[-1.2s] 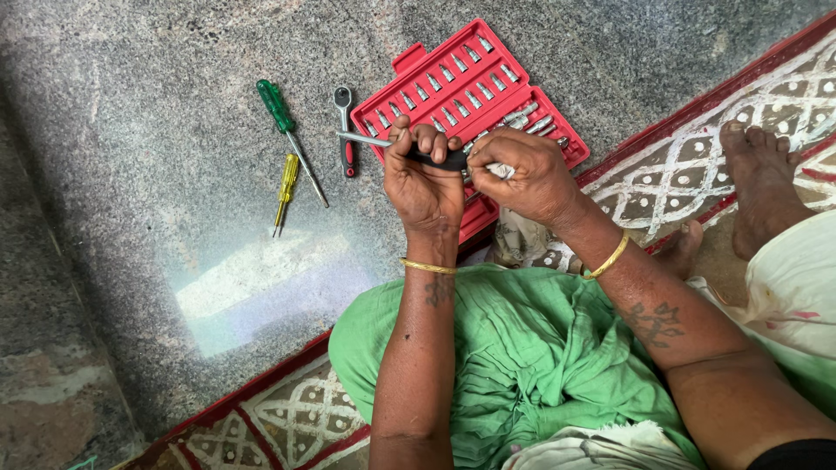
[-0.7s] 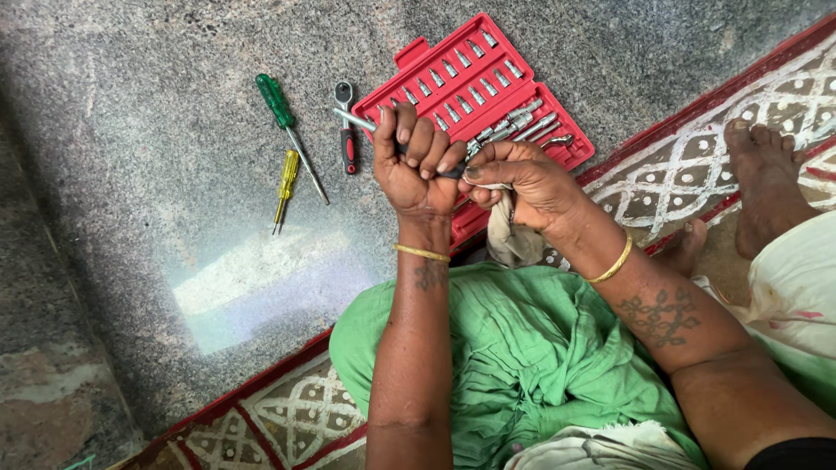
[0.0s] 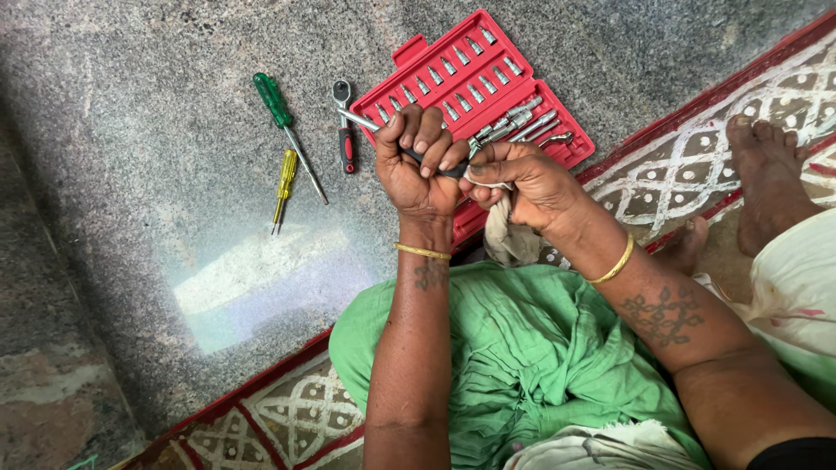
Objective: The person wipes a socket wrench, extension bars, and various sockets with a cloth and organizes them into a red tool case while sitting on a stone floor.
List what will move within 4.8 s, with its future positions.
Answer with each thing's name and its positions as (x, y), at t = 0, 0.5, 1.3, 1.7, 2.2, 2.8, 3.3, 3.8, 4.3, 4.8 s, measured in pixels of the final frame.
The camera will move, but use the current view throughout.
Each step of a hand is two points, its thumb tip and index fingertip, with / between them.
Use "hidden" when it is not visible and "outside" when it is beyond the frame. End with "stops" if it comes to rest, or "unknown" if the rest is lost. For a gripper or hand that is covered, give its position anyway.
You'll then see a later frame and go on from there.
black-handled socket driver: (405, 146) (411, 144) (426, 130) (442, 130) (459, 124) (453, 127) (449, 116) (439, 119) (402, 121) (461, 145)
dirty white cloth: (507, 232) (512, 233) (518, 215) (510, 242) (513, 240) (512, 239) (519, 215) (515, 240) (527, 217) (538, 214)
left hand: (393, 116)/(403, 143) (402, 115)/(410, 138) (402, 124)/(429, 109) (425, 117)/(453, 111) (450, 117)/(474, 109) (448, 120)/(463, 113) (431, 115)/(448, 103) (423, 115)/(435, 96) (410, 133)/(397, 103) (452, 164)/(463, 116)
right hand: (478, 170)/(476, 166) (479, 168)/(477, 160) (491, 161)/(481, 151) (478, 161)/(454, 141) (482, 152)/(470, 134) (480, 152)/(466, 137) (479, 149)/(473, 124) (471, 155)/(458, 138) (515, 132)/(507, 122) (530, 135)/(523, 122)

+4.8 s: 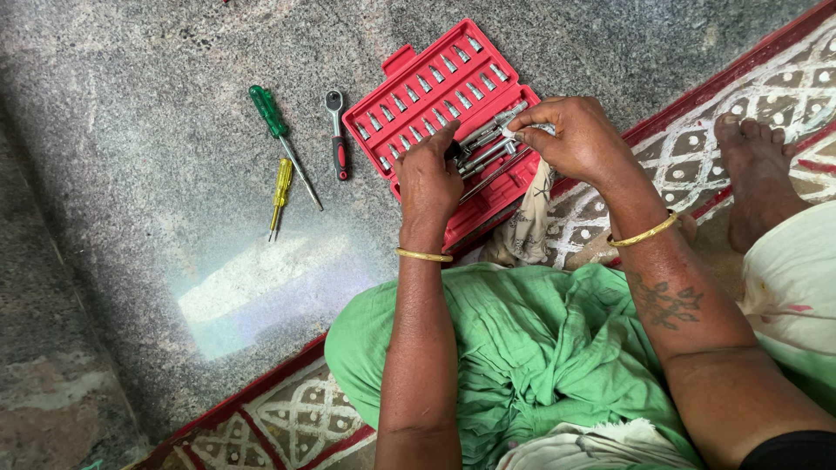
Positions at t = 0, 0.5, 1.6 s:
black-handled socket driver: (453, 149) (444, 152) (425, 125)
dirty white cloth: (530, 215) (529, 219) (517, 241)
red socket tool case: (460, 121) (460, 121) (437, 106)
left hand: (445, 167)/(454, 120) (404, 144)/(374, 112) (352, 153)/(329, 138)
right hand: (521, 137)/(513, 124) (514, 137)/(509, 127) (486, 187)/(490, 176)

